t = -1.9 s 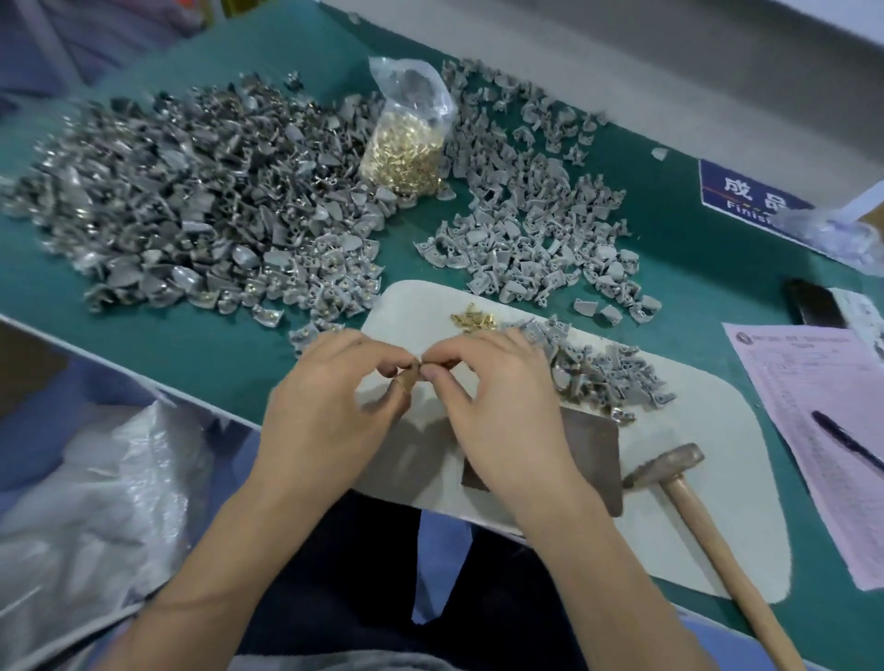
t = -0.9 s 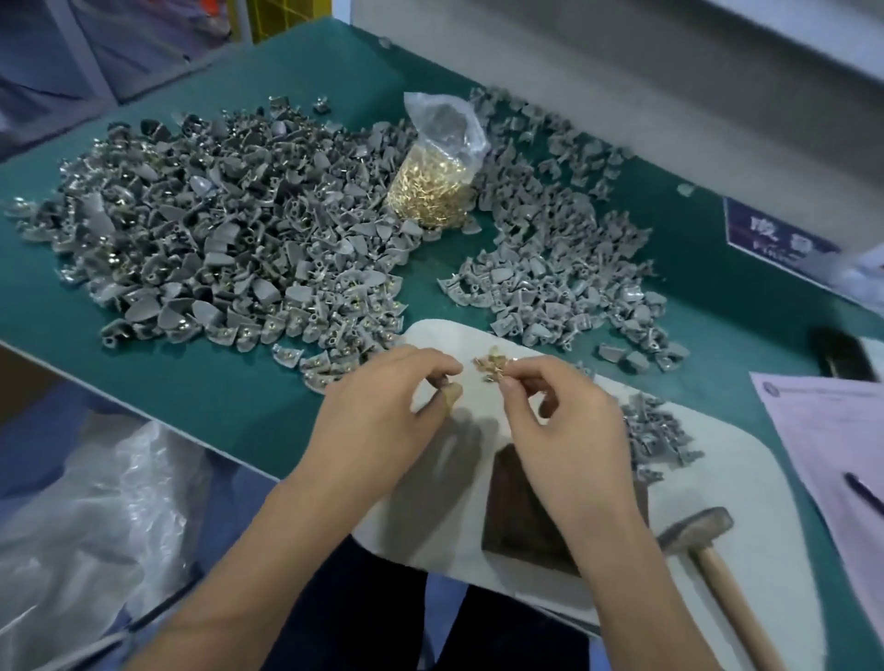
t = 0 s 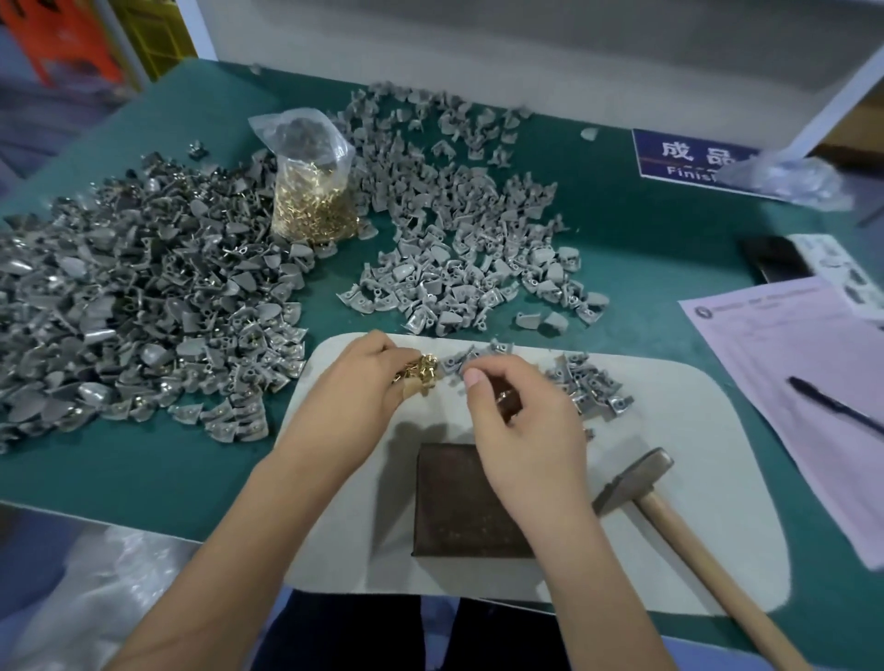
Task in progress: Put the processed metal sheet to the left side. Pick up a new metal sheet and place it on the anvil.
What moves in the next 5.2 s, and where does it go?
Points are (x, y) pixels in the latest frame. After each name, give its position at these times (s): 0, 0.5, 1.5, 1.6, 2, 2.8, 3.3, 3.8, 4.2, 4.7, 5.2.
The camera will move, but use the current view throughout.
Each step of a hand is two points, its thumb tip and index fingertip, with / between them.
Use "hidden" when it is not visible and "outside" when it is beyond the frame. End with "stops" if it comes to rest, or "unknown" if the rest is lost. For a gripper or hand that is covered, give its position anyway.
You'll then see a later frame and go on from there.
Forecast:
small grey metal piece: hidden hidden hidden hidden hidden (495, 386) (502, 493) (499, 501) (496, 496) (500, 499) (504, 499)
tiny brass pin: hidden hidden (459, 377) (461, 375) (476, 371) (507, 361) (508, 488) (500, 497) hidden hidden hidden
left hand: (419, 375)/(423, 355) (414, 376)/(406, 355) (459, 373)/(449, 403) (458, 363)/(450, 403) (447, 358)/(445, 322) (480, 390)/(501, 370) (499, 496)/(494, 480) (499, 504)/(500, 493) (498, 505)/(500, 491) (499, 507)/(498, 494) (492, 508)/(499, 493)
right hand: (479, 372)/(465, 371) (474, 376)/(464, 375) (461, 396)/(459, 381) (460, 393)/(460, 377) (511, 373)/(514, 368) (531, 361)/(527, 362) (517, 492)/(517, 485) (510, 500)/(504, 500) (503, 496)/(498, 493) (512, 495)/(503, 490) (514, 497)/(500, 499)

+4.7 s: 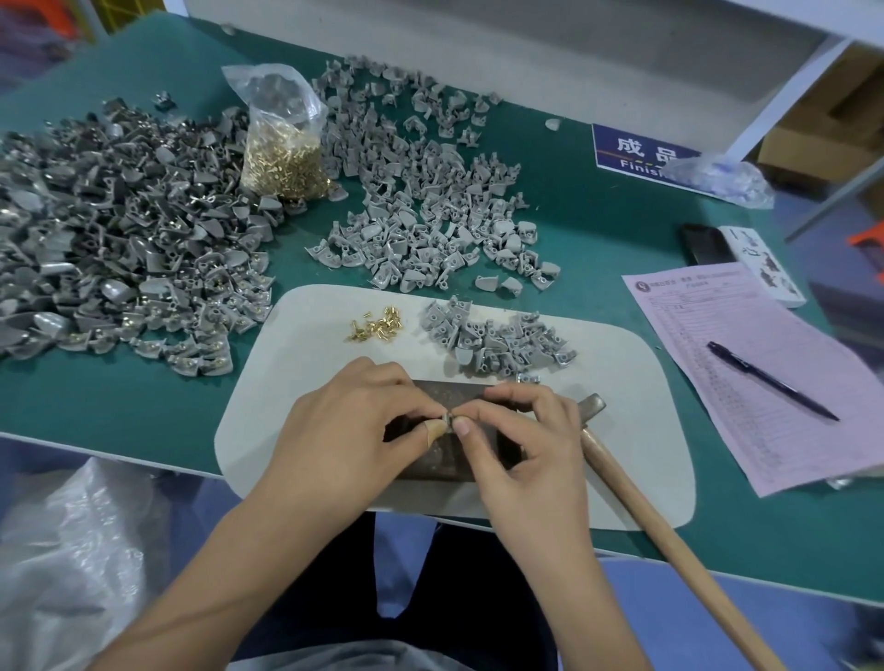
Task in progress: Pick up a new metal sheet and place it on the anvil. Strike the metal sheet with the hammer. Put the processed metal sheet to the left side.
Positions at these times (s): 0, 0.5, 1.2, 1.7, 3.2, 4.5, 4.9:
wooden-handled hammer: (660, 528) (660, 528) (690, 555) (650, 563) (610, 547) (639, 545) (613, 483)
small grey metal piece: (449, 421) (452, 421) (457, 421) (458, 422) (454, 422) (447, 393) (423, 393)
tiny brass pin: hidden hidden (462, 420) (461, 420) (455, 421) (447, 387) (419, 387)
left hand: (448, 426)/(447, 416) (442, 430)/(448, 415) (446, 421)/(446, 416) (447, 421)/(447, 417) (441, 419)/(442, 413) (430, 393)/(435, 405) (401, 388)/(407, 400)
right hand: (460, 419)/(452, 413) (462, 419)/(449, 421) (595, 470)/(616, 465) (541, 436)/(529, 449) (520, 435)/(522, 460) (597, 437)/(598, 443) (491, 404)/(483, 381)

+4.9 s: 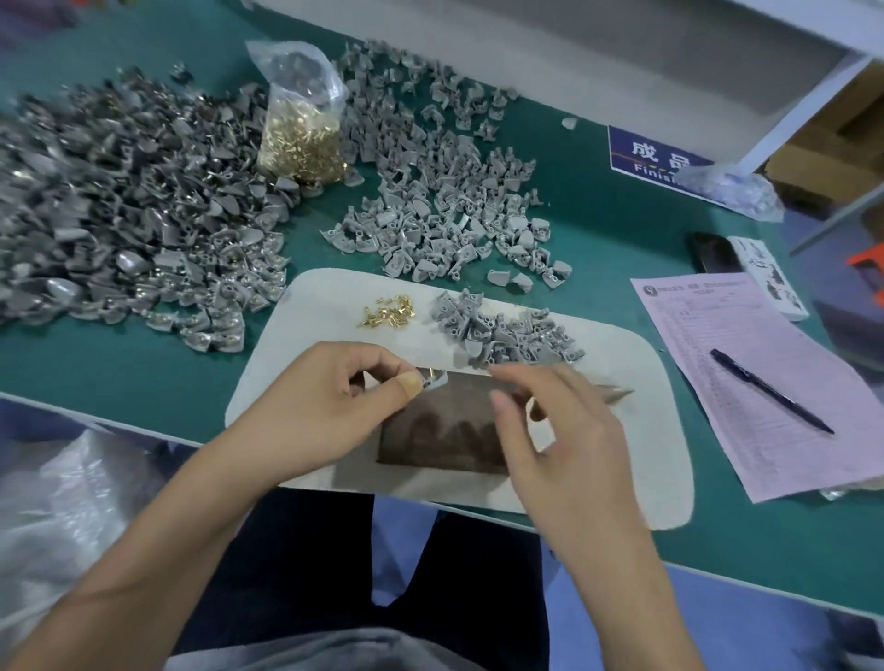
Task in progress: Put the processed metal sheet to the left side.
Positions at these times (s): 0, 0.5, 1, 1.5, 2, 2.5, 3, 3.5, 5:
small grey metal piece: (432, 380) (243, 366) (199, 370) (205, 360) (212, 351) stops
left hand: (413, 374)/(418, 386) (217, 362)/(230, 377) (184, 379)/(175, 379) (304, 339)/(306, 336) (369, 308)/(360, 311) (356, 326)/(355, 327) (357, 326)/(354, 336) (343, 326)/(345, 332) (487, 278)/(470, 267)
right hand: (502, 394)/(494, 371) (253, 368)/(244, 356) (209, 375)/(193, 371) (353, 339)/(342, 335) (491, 320)/(497, 295) (439, 341)/(431, 352) (445, 348)/(434, 351) (443, 349)/(434, 353) (495, 339)/(493, 339)

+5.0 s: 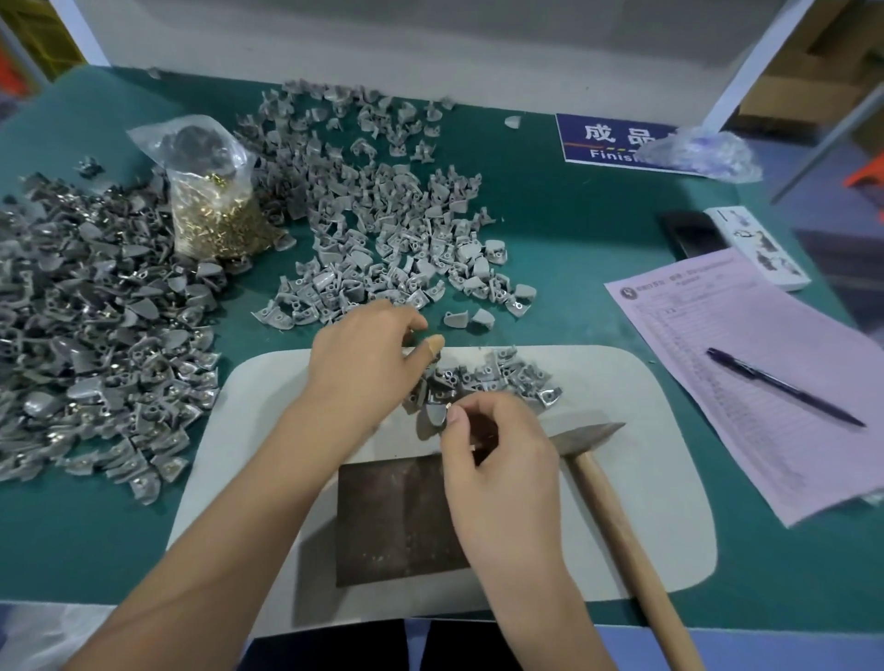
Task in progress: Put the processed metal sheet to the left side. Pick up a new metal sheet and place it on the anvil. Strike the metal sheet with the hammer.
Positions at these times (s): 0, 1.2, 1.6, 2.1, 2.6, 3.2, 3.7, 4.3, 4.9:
wooden-handled hammer: (631, 556) (631, 556) (631, 556) (631, 556) (631, 556) (631, 556) (665, 598) (623, 648) (604, 626)
small grey metal piece: hidden (399, 493) (399, 492) (398, 490) (385, 491) (398, 491) (415, 485) stops
tiny brass pin: hidden hidden (428, 488) (396, 488) hidden hidden (414, 486) stops
left hand: (441, 331)/(424, 320) (432, 498)/(403, 470) (376, 510)/(391, 472) (378, 503)/(393, 489) (369, 510)/(384, 519) (384, 502)/(390, 488) (396, 497)/(403, 486) (401, 493)/(408, 483) (403, 489)/(411, 480)
right hand: (455, 412)/(452, 412) (484, 418)/(478, 451) (445, 495)/(437, 498) (402, 496)/(401, 497) (429, 566)/(414, 537) (403, 490)/(408, 507) (590, 491)/(614, 483) (484, 501)/(480, 454) (478, 509)/(473, 464)

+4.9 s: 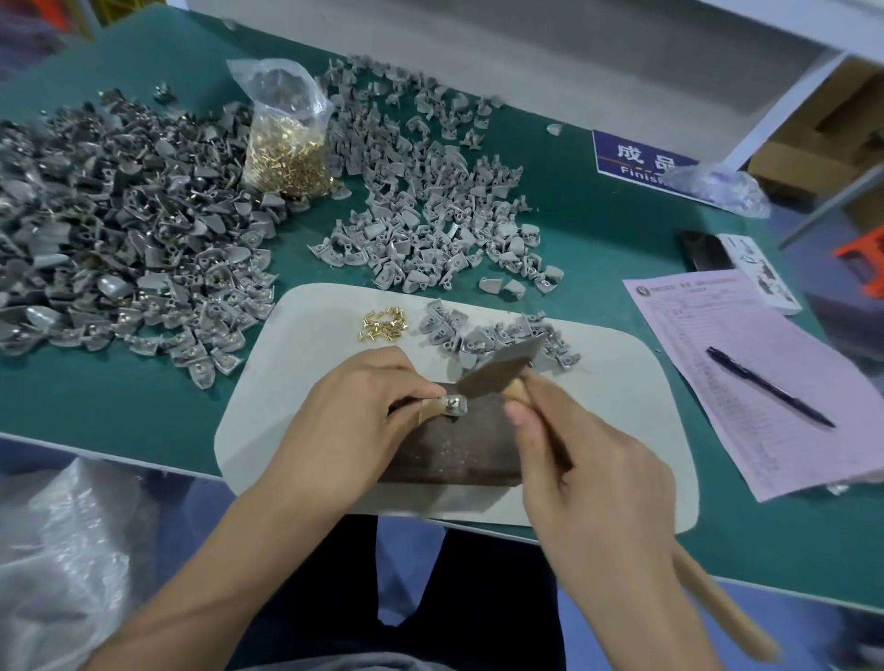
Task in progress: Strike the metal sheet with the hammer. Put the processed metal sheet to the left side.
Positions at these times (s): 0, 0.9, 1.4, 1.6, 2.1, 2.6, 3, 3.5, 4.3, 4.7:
wooden-handled hammer: (624, 498) (679, 543) (635, 495) stops
small grey metal piece: (454, 405) (455, 404) (372, 368) (281, 387) (195, 388) (202, 386) stops
tiny brass pin: hidden hidden hidden hidden hidden hidden hidden hidden (359, 329) (380, 332)
left hand: (444, 402)/(451, 396) (444, 402)/(447, 397) (359, 378)/(360, 369) (270, 404)/(266, 390) (164, 405)/(164, 390) (287, 362)/(290, 360) (371, 334)/(371, 323) (375, 319)/(369, 317) (343, 329)/(349, 314) (355, 315)/(360, 315)
right hand: (522, 407)/(515, 380) (599, 458)/(597, 422) (387, 373)/(377, 364) (288, 384)/(277, 386) (209, 384)/(204, 383) (369, 333)/(364, 329) (433, 353)/(427, 356) stops

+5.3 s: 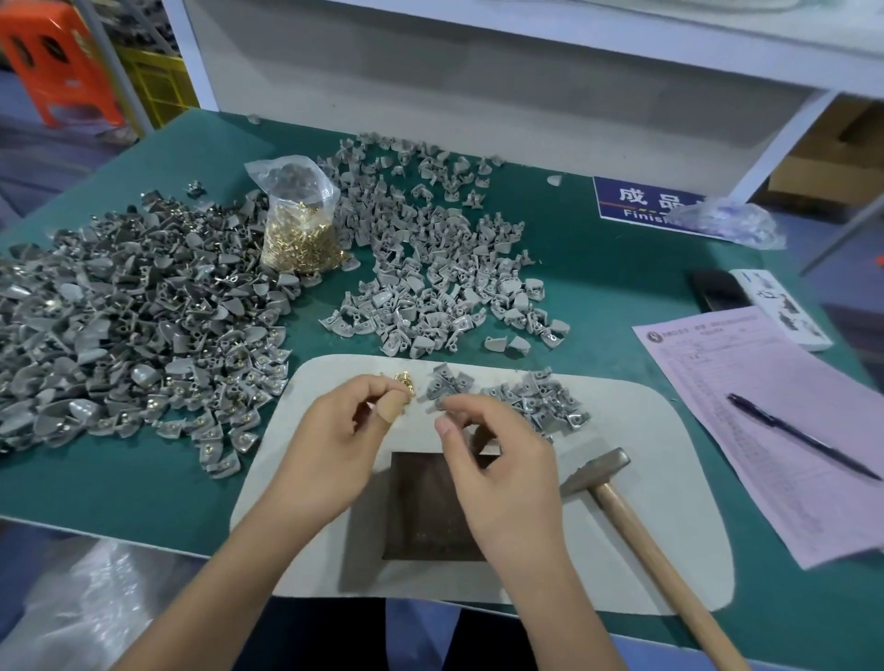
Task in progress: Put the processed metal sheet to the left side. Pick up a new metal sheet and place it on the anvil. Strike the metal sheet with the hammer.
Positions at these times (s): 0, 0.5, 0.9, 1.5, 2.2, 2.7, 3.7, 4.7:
wooden-handled hammer: (656, 564) (656, 564) (656, 564) (656, 564) (656, 564) (656, 564) (686, 624) (642, 639)
small grey metal piece: hidden hidden hidden (456, 434) (450, 506) (448, 508) (461, 509) (459, 510)
tiny brass pin: (421, 409) (454, 414) (460, 412) hidden hidden hidden (463, 498) (462, 501)
left hand: (399, 392)/(410, 396) (451, 397)/(456, 418) (441, 382)/(451, 350) (444, 436)/(459, 425) (443, 521)/(443, 509) (441, 516)/(444, 512) (446, 515)/(448, 507) (448, 513)/(445, 500)
right hand: (447, 420)/(443, 407) (465, 419)/(460, 413) (470, 415)/(466, 412) (494, 410)/(487, 407) (458, 536)/(465, 538) (463, 507)/(462, 525) (632, 495)/(605, 505) (569, 517)/(547, 482)

